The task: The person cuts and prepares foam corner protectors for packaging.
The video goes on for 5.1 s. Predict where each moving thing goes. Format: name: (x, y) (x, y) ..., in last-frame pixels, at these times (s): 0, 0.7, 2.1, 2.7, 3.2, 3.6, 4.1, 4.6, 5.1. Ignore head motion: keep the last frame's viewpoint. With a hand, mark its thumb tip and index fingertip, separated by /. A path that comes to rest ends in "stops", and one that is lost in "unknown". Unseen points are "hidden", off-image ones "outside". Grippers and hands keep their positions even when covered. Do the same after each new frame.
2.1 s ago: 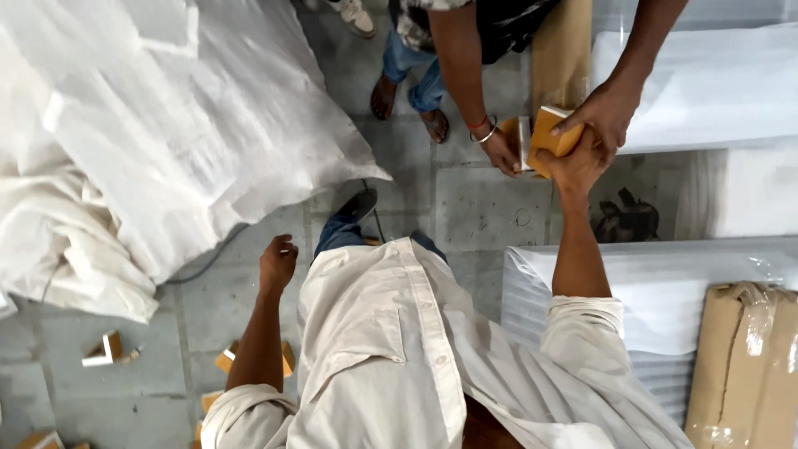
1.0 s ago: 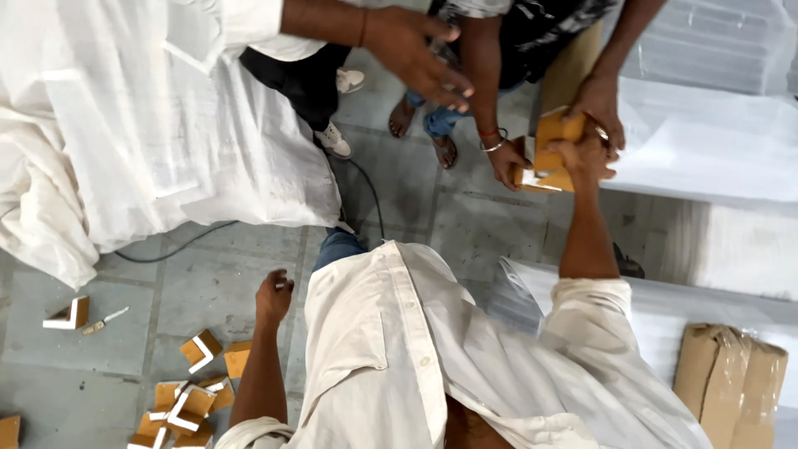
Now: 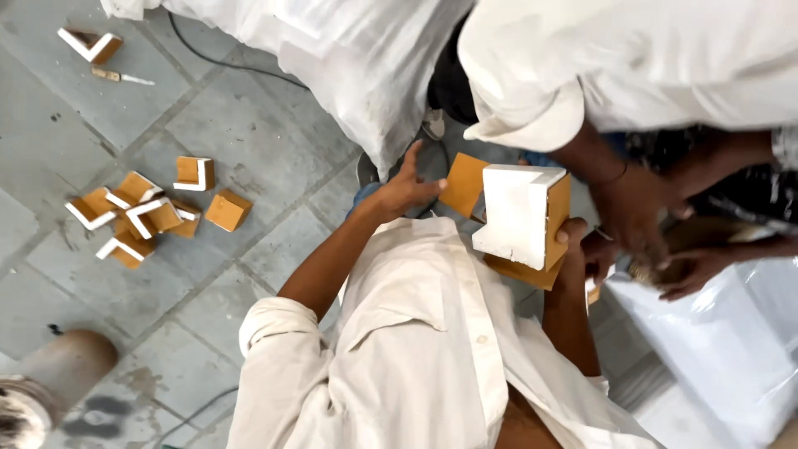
brown cardboard and white foam corner protector: (521, 222) (345, 116) outside outside (38, 168) (36, 178) (36, 178) (36, 178) hidden
large cardboard and foam corner protector: hidden hidden outside outside outside outside outside outside (205, 294)
left hand: (449, 187)/(423, 140) (309, 143)/(302, 118) outside outside (58, 150)/(41, 164) (3, 103)/(12, 133) outside outside (164, 95)/(190, 87)
right hand: (562, 235)/(531, 216) (390, 106)/(353, 57) outside outside outside outside outside outside (182, 331)/(194, 321)

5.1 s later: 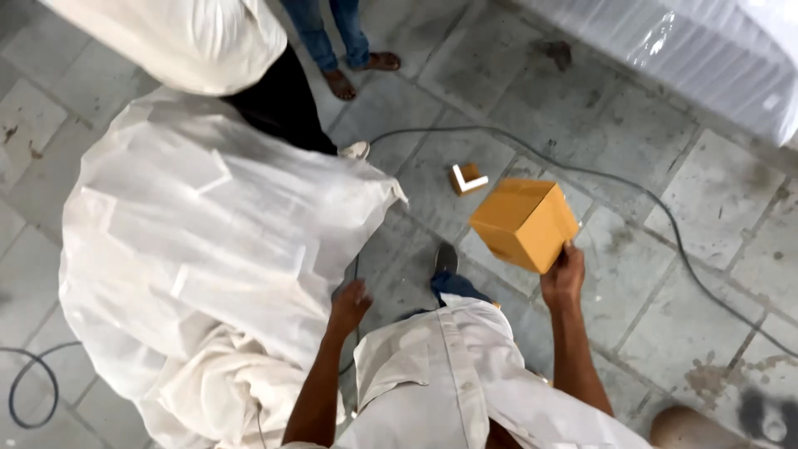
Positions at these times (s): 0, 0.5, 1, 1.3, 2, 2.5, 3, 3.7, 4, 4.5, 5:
large cardboard and foam corner protector: (525, 224) outside outside outside outside outside stops
left hand: (370, 297)/(360, 279) (365, 164)/(359, 152) (348, 69)/(341, 58) (364, 60)/(354, 50) (399, 60)/(388, 55) (389, 71)/(381, 73) (381, 72)/(374, 72) (383, 64)/(375, 64) stops
right hand: (570, 244)/(559, 236) (553, 7)/(547, 9) outside outside outside outside outside outside/(465, 7) outside/(462, 4) (469, 6)/(467, 13) (474, 16)/(473, 21)

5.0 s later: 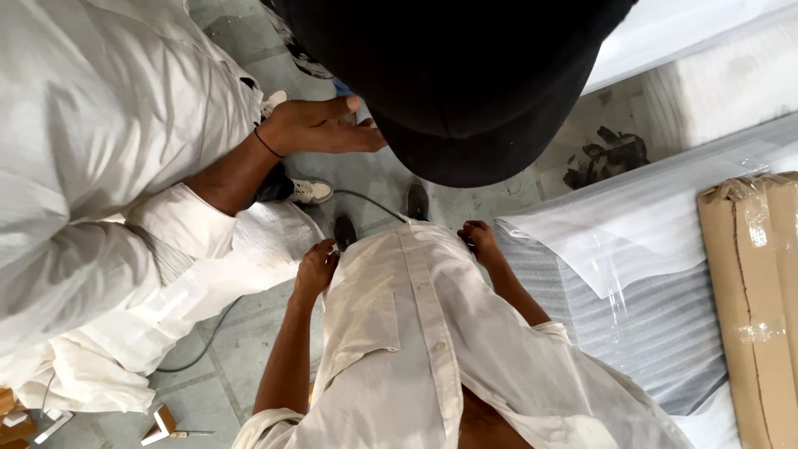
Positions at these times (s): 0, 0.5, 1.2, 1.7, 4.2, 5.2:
large cardboard and foam corner protector: (513, 100) (513, 100) (513, 100) (513, 100) (199, 322) outside
left hand: (336, 251)/(334, 239) (336, 248)/(334, 235) (335, 249)/(333, 236) (336, 248)/(333, 235) (345, 410)/(345, 409) outside
right hand: (466, 225)/(465, 221) (465, 229)/(465, 225) (465, 228)/(464, 225) (463, 233)/(463, 228) (245, 293)/(243, 295) outside

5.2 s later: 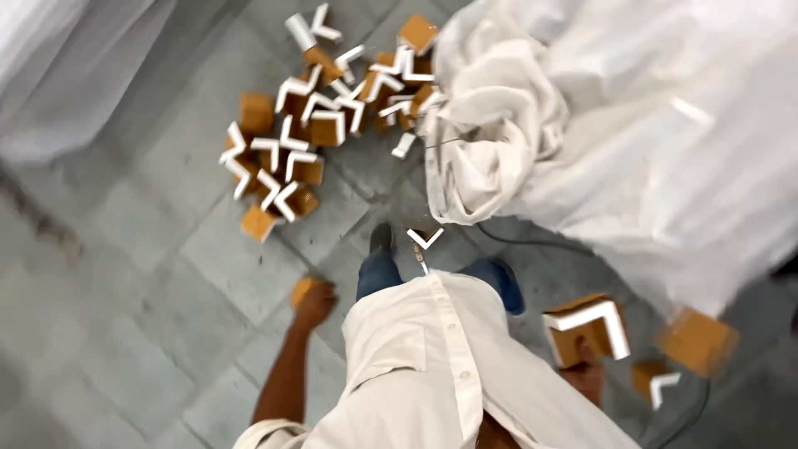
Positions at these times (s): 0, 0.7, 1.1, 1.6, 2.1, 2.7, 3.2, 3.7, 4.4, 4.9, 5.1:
large cardboard and foam corner protector: (586, 329) (401, 397) (383, 372) (398, 350) (430, 356) stops
knife with thin blade: (420, 258) (420, 258) (420, 258) (420, 258) hidden hidden hidden (430, 294) (420, 285) (415, 294) (431, 309)
small L-shaped foam corner piece: (425, 237) (425, 237) (425, 237) (425, 237) (425, 237) (422, 230) (419, 225) (363, 127) hidden hidden hidden
brown cardboard and white foam corner protector: hidden (487, 272) (487, 272) (487, 272) (487, 272) (487, 272) (487, 272) (487, 272) (487, 272) (488, 278) (464, 290)
left hand: (337, 297)/(333, 284) (340, 244)/(354, 233) (328, 233)/(337, 229) (404, 242)/(411, 242) (441, 243)/(456, 242) (438, 250)/(455, 249) (408, 232)/(412, 237) (351, 155)/(357, 144) (448, 246)/(459, 248) (474, 286)/(485, 279) (445, 284)/(457, 283)
right hand: (586, 345)/(579, 338) (401, 412)/(403, 403) (387, 385)/(389, 378) (399, 348)/(401, 348) (413, 249)/(425, 239) (410, 258)/(411, 254) (428, 295)/(429, 295) (425, 294)/(426, 296) (409, 291)/(420, 293) (413, 291)/(410, 288) (426, 305)/(424, 300)

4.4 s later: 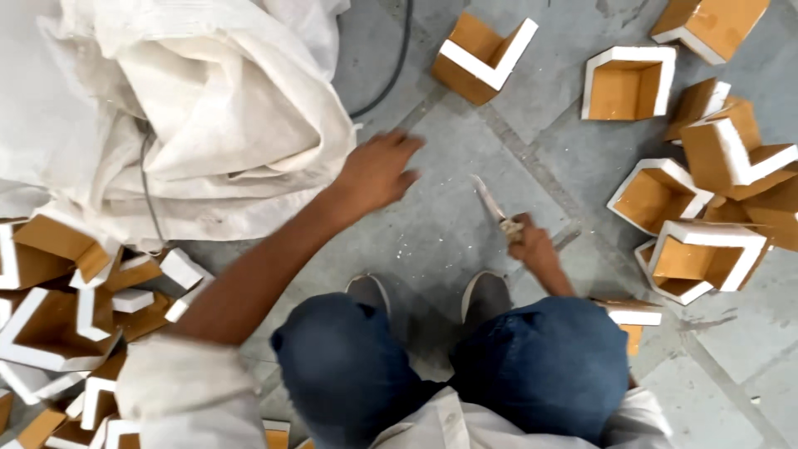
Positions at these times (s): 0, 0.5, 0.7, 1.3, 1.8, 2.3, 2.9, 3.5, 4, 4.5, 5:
knife with thin blade: (499, 215) (524, 226) (565, 195) (535, 160) (533, 156) (532, 152) (528, 135) (526, 156) (521, 137) (518, 165) (516, 144)
brown cardboard and white foam corner protector: (483, 59) (494, 64) (521, 124) (519, 128) (522, 126) (520, 128) (514, 127) (510, 130) (511, 134) (509, 131) (513, 138)
left hand: (413, 174)/(419, 141) (515, 99)/(499, 70) (506, 169)/(505, 141) (503, 160)/(505, 95) (508, 163)/(505, 86) (502, 158)/(508, 148) (499, 155)/(501, 153) (497, 147)/(500, 145) (498, 153)/(498, 150) (495, 162)/(498, 154) (499, 158)/(504, 150)
right hand: (513, 243)/(518, 220) (516, 239)/(507, 242) (554, 217)/(538, 216) (541, 183)/(523, 197) (536, 181)/(520, 199) (536, 178)/(522, 196) (529, 162)/(521, 179) (527, 182)/(517, 201) (520, 164)/(512, 176) (516, 187)/(509, 205) (513, 172)/(506, 185)

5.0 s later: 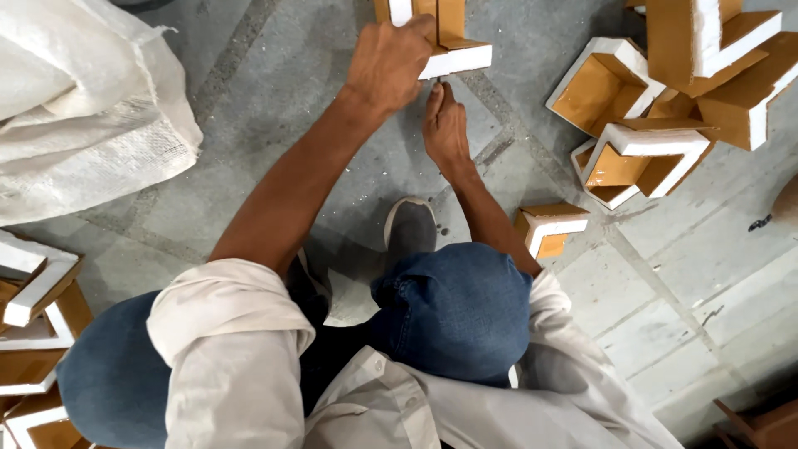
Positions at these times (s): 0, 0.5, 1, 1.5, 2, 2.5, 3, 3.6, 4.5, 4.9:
knife with thin blade: (438, 44) (430, 52) (429, 68) (431, 105) (506, 123) (457, 77) (445, 69) (438, 47) (444, 93) (437, 84)
brown cardboard and white foam corner protector: (434, 32) (429, 30) (429, 36) (428, 17) (426, 75) (440, 86) (437, 80) (436, 66) (437, 87) (433, 89)
left hand: (415, 68)/(421, 56) (417, 74)/(413, 48) (413, 74)/(415, 47) (413, 64)/(419, 36) (419, 147)/(430, 130) (428, 85)/(395, 15) (415, 74)/(417, 37) (416, 73)/(417, 40) (418, 75)/(412, 44) (419, 84)/(413, 60)
right hand: (437, 85)/(431, 101) (432, 91)/(424, 91) (429, 90)/(422, 106) (431, 131)/(429, 146) (507, 159)/(489, 175) (463, 115)/(454, 134) (445, 111)/(439, 126) (436, 72)/(426, 89) (443, 138)/(451, 131) (428, 116)/(448, 101)

